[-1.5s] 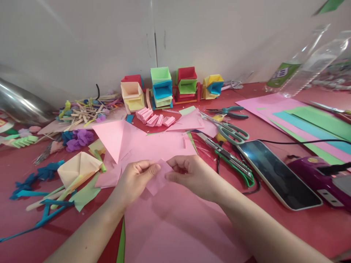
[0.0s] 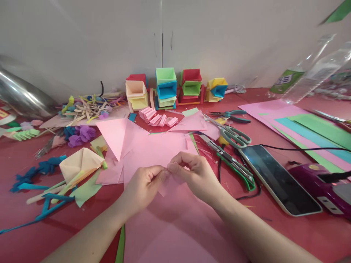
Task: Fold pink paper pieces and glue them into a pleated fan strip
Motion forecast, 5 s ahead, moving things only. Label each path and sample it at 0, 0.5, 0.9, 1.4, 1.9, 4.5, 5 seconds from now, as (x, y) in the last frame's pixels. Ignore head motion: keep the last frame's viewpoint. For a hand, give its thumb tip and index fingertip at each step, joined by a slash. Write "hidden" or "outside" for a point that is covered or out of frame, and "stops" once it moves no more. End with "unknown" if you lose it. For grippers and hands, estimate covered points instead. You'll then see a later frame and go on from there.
small folded pink paper: (170, 183) (176, 171) (168, 159) (170, 157) (171, 156) (164, 164) (156, 159)
left hand: (170, 171)/(158, 187) (168, 167)/(171, 182) (155, 153)/(160, 171) (161, 164)/(167, 158) (163, 165)/(164, 155) unknown
right hand: (171, 164)/(171, 171) (179, 150)/(181, 163) (167, 175)/(171, 139) (169, 161)/(173, 146) (171, 161)/(175, 140) (171, 161)/(178, 159) (171, 167)/(168, 171)

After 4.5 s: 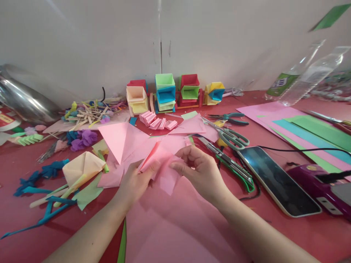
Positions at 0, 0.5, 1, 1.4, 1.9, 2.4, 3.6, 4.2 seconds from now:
small folded pink paper: (163, 166) (156, 162) (160, 162) (165, 160) (163, 165) (170, 176) (168, 173) (164, 176)
right hand: (170, 163)/(177, 161) (170, 168)/(167, 173) (171, 172)/(168, 177) (185, 162)/(174, 159) (180, 163)/(172, 148) (176, 160)/(172, 153) (178, 163)/(168, 162) (183, 158)/(177, 163)

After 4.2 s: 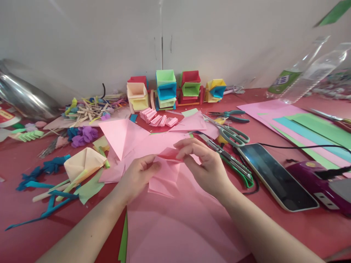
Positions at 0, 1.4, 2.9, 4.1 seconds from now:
small folded pink paper: (166, 171) (162, 140) (173, 149) (179, 157)
left hand: (163, 161)/(162, 171) (160, 159)/(163, 156) (171, 149)/(167, 157) (172, 156)/(173, 156)
right hand: (184, 154)/(178, 159) (176, 154)/(181, 162) (184, 146)/(182, 136) (181, 150)/(185, 156)

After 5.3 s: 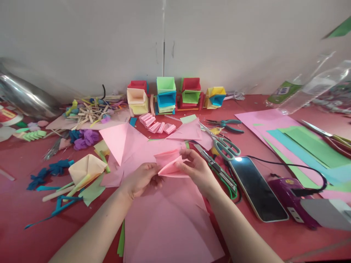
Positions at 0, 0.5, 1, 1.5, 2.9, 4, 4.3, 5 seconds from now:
small folded pink paper: (171, 164) (165, 158) (169, 162) (168, 159) (168, 161) (165, 169) stops
left hand: (166, 168)/(166, 176) (161, 160)/(158, 173) (165, 162)/(165, 176) (167, 171)/(169, 173) (151, 163)/(156, 144) (162, 164)/(164, 169) (166, 174)/(171, 172) (165, 169)/(169, 165)
right hand: (177, 161)/(179, 156) (167, 175)/(167, 170) (165, 176)/(167, 178) (167, 176)/(172, 178) (178, 169)/(179, 145) (177, 160)/(176, 167) stops

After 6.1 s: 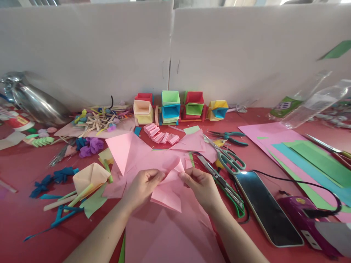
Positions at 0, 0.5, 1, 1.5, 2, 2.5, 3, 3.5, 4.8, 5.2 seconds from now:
left hand: (166, 173)/(157, 185) (166, 173)/(162, 182) (166, 173)/(160, 181) (168, 177)/(164, 180) (167, 178)/(166, 181) (165, 176)/(162, 181) (162, 176)/(159, 177) (165, 178)/(164, 175) (160, 169)/(160, 171) (160, 169)/(159, 169)
right hand: (180, 171)/(185, 183) (182, 170)/(185, 184) (186, 171)/(185, 168) (187, 172)/(191, 173) (181, 176)/(179, 171) (181, 177)/(180, 168) (180, 178)/(176, 173) (179, 178)/(175, 177) (182, 175)/(179, 172) (181, 175)/(182, 176)

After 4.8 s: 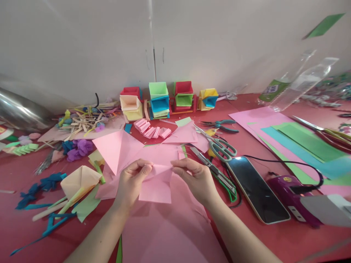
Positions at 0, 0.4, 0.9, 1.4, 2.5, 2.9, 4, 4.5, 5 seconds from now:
small folded pink paper: (157, 183) (157, 182) (158, 183) (165, 185) (166, 188) (169, 189) (167, 187) (169, 187) (174, 188)
left hand: (151, 164)/(152, 166) (151, 164)/(151, 165) (155, 167)/(155, 167) (159, 170)/(160, 172) (159, 170)/(160, 176) (159, 170)/(158, 179) (160, 170)/(160, 174) (160, 172)/(161, 180) (164, 175)/(161, 177)
right hand: (173, 168)/(171, 165) (173, 168)/(174, 169) (172, 170)/(171, 169) (170, 170)/(168, 170) (167, 172)/(164, 172) (168, 170)/(166, 172) (168, 171)/(167, 166) (169, 169)/(168, 169) (171, 166)/(171, 165)

